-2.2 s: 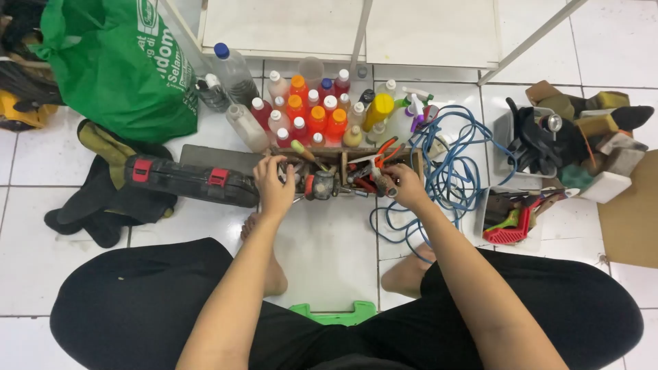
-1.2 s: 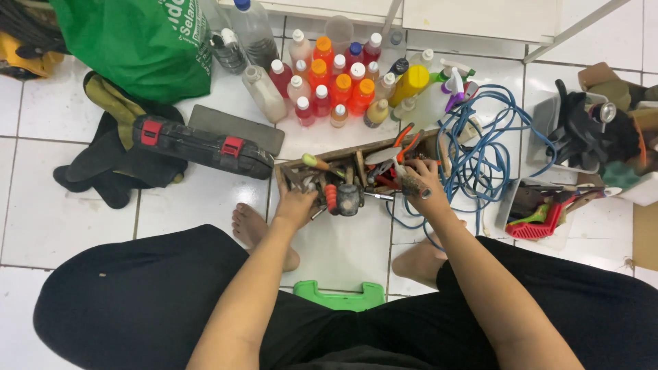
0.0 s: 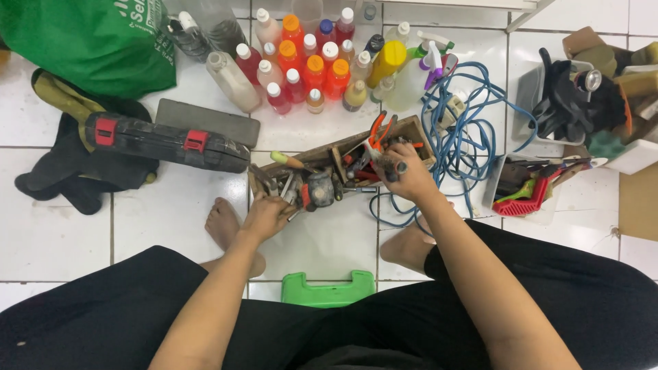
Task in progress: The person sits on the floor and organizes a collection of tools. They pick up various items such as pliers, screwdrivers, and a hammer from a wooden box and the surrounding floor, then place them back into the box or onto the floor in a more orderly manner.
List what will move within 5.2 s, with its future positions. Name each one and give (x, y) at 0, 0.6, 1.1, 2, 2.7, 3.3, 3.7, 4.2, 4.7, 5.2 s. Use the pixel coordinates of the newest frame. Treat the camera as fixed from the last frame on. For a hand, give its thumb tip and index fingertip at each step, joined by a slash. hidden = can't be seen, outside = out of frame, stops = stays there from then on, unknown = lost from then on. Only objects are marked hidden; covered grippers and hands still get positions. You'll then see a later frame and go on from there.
wooden compartment toolbox: (341, 168) (351, 177) (341, 184) (318, 193) stops
black jab saw: hidden (389, 171) (381, 201) (408, 140) (373, 121) (341, 146) (340, 152) (350, 153) stops
rubber mallet: (321, 187) (321, 187) (321, 187) (321, 187) (265, 157) (269, 138) (258, 109) (283, 122) (296, 145) (289, 137)
green-handled scraper: (290, 161) (290, 161) (290, 161) hidden hidden hidden (298, 159) (299, 142) (299, 129) (300, 119)
wooden-handled trowel: (378, 159) (378, 159) (378, 159) (378, 159) (378, 159) (378, 159) (378, 159) (337, 180) (357, 153) (349, 101)
left hand: (292, 212)/(287, 212) (306, 219)/(296, 218) (293, 226)/(287, 221) (281, 207)/(277, 196) (287, 148)/(274, 167) (291, 140)/(280, 145) (281, 105)/(272, 114) (299, 105)/(298, 121) (298, 136)/(297, 145) (313, 139)/(311, 145)
right hand: (373, 168)/(380, 165) (367, 158)/(379, 156) (363, 200)/(376, 187) (413, 108)/(399, 137) (374, 126)/(385, 117) (377, 135)/(364, 132) (344, 144)/(339, 134) (344, 212)/(347, 169) (363, 184)/(358, 155) (375, 131)/(362, 102)

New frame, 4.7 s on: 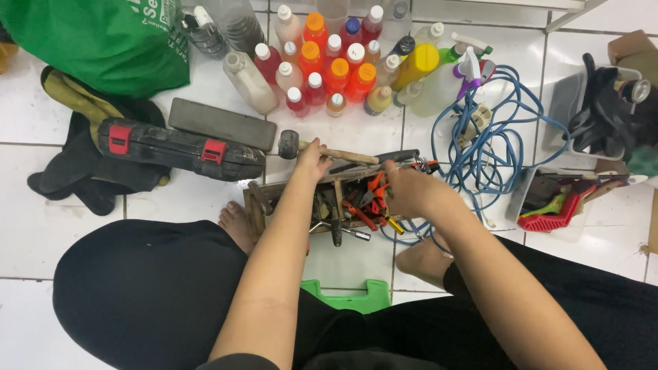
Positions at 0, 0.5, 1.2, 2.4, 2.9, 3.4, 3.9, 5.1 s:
rubber mallet: (317, 150) (311, 142) (305, 143) stops
green-handled scraper: (321, 138) (319, 124) stops
wooden-handled trowel: (401, 187) (390, 121) (360, 153) (389, 174) stops
orange-handled pliers: (376, 188) (376, 188) (376, 188) (391, 139) (374, 144) (386, 134) stops
slim reddish metal tool: hidden hidden (337, 185) (333, 137) (337, 142) (331, 147) stops
red-handled pliers: (361, 215) (361, 215) (361, 215) (361, 215) (361, 215) (378, 230) (381, 206) (397, 145)
silver wrench: hidden hidden hidden hidden hidden hidden (361, 227) (334, 148)
left hand: (317, 137)/(315, 146) (334, 143)/(331, 148) (355, 187)/(348, 181) (331, 148)/(327, 143) (329, 159)/(325, 146) (367, 217)/(361, 209) (380, 249)/(375, 209) (322, 149)/(331, 150)
right hand: (393, 203)/(388, 170) (406, 143)/(393, 110) (386, 156)/(382, 145) (385, 158)/(395, 138) (387, 161)/(378, 140) (376, 216)/(379, 209) (376, 225)/(375, 199) (397, 148)/(399, 138)

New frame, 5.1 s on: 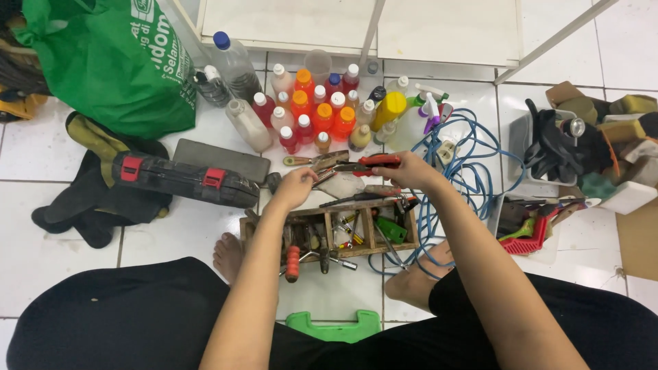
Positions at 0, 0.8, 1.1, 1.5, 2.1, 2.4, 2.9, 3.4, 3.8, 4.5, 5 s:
red-handled pliers: (370, 163) (344, 191) (342, 188) stops
silver wrench: (321, 178) (303, 196) (303, 196) (303, 196) (303, 196) hidden hidden hidden hidden hidden hidden
yellow-handled screwdriver: (353, 234) hidden hidden hidden (351, 234) (321, 174) (323, 176) (331, 182) stops
left hand: (310, 179)/(318, 180) (355, 234)/(354, 226) (360, 239)/(351, 227) (355, 240)/(351, 225) (346, 232)/(342, 232) (307, 181)/(313, 183) (311, 192)/(310, 182) (316, 195)/(312, 188) (336, 175)/(341, 157) (314, 245)/(312, 240) (302, 253)/(306, 237)
right hand: (374, 171)/(376, 164) (353, 201)/(356, 183) (364, 191)/(362, 175) (365, 195)/(361, 184) (388, 176)/(382, 176) (353, 242)/(348, 234) (343, 238)/(348, 225) (336, 234)/(342, 232) (350, 238)/(349, 231) stops

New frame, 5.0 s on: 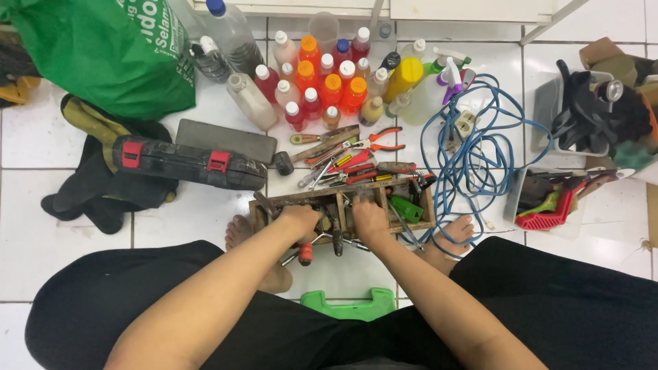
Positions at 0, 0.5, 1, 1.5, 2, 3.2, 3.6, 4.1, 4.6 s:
bunch of small wrenches and screwdrivers: (350, 201) (353, 205) (358, 201) (353, 201) (351, 149) (338, 177) stops
T-wrench with ribbed red grip: (305, 253) (305, 253) (305, 253) (305, 253) (305, 253) (300, 255) (297, 240) (286, 237) (289, 190)
dark heavy hammer: (337, 238) (337, 238) (337, 238) (337, 238) (337, 238) (323, 224) (325, 222) (326, 220) (352, 144)
Y-shaped socket wrench: (356, 245) (356, 245) (356, 245) (356, 245) (356, 245) (356, 245) (357, 249) (359, 256) (334, 155)
left hand: (314, 235)/(317, 218) (340, 210)/(336, 206) (316, 217)/(315, 216) (310, 231)/(315, 229) (313, 248)/(326, 227) (312, 244)/(309, 221) (309, 235)/(310, 232) (298, 239)/(297, 238) (285, 199)/(300, 196)
right hand: (362, 215)/(359, 207) (362, 214)/(360, 210) (361, 212)/(358, 200) (355, 214)/(359, 217) (344, 168)/(342, 158) (332, 254)/(322, 222) (324, 251)/(323, 221) (326, 239)/(326, 236) (355, 158)/(342, 146)

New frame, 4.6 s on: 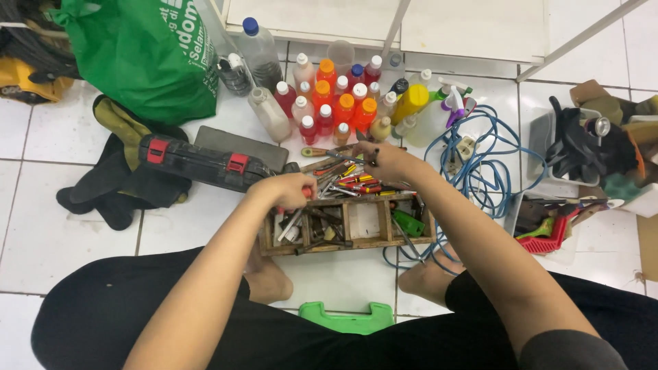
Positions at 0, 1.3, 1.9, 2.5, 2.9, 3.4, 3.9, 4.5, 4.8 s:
rusty claw hammer: hidden hidden (325, 216) (389, 148) (366, 140) (320, 182) stops
bunch of rusty metal rods and keys: hidden hidden hidden (324, 236) (336, 240) (330, 237) (336, 235) (342, 232) (338, 228)
left hand: (299, 202)/(313, 201) (319, 205)/(311, 201) (314, 222)/(316, 212) (307, 169)/(310, 167) (322, 232)/(330, 228) (325, 240)/(326, 234) (327, 248)/(325, 241) (347, 237)/(343, 232) (328, 242)/(327, 236)
right hand: (367, 169)/(355, 157) (325, 231)/(334, 217) (323, 224)/(324, 227) (346, 198)/(342, 188) (359, 175)/(362, 164) (354, 184)/(355, 179) (352, 184)/(352, 168) (352, 192)/(349, 185) (353, 189)/(348, 183)

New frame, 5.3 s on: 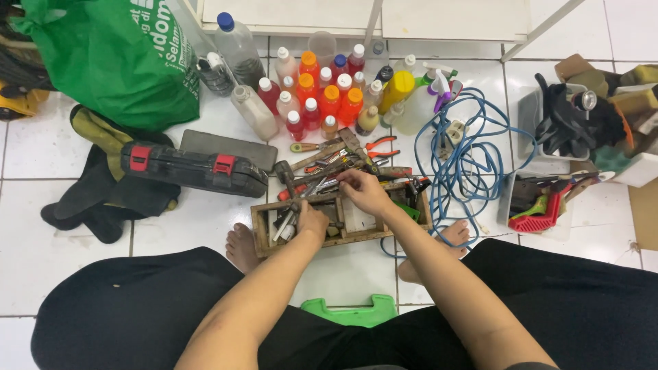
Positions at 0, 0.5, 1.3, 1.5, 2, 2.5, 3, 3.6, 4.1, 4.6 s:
bunch of rusty metal rods and keys: (329, 223) (330, 183) (327, 159) (328, 157) (335, 149) (334, 155) (335, 159) (338, 164) stops
awl with pale wooden handle: (332, 231) (332, 231) (332, 231) (332, 231) (332, 231) (332, 230) (327, 227) (326, 169) (315, 186) (315, 186)
left hand: (307, 232)/(315, 226) (319, 203)/(313, 201) (343, 158)/(327, 170) (333, 160)/(315, 153) (319, 234)/(321, 230) (321, 225)/(324, 224) (333, 238)/(322, 226) (296, 215)/(289, 212) (292, 235)/(285, 214) (286, 229)/(278, 213)
right hand: (344, 184)/(338, 179) (372, 167)/(361, 163) (330, 156)/(314, 166) (338, 154)/(327, 165) (336, 141)/(337, 147) (326, 172)/(333, 168) (341, 177)/(339, 173) (321, 174)/(322, 162) (319, 228)/(312, 231) (327, 233)/(315, 221)

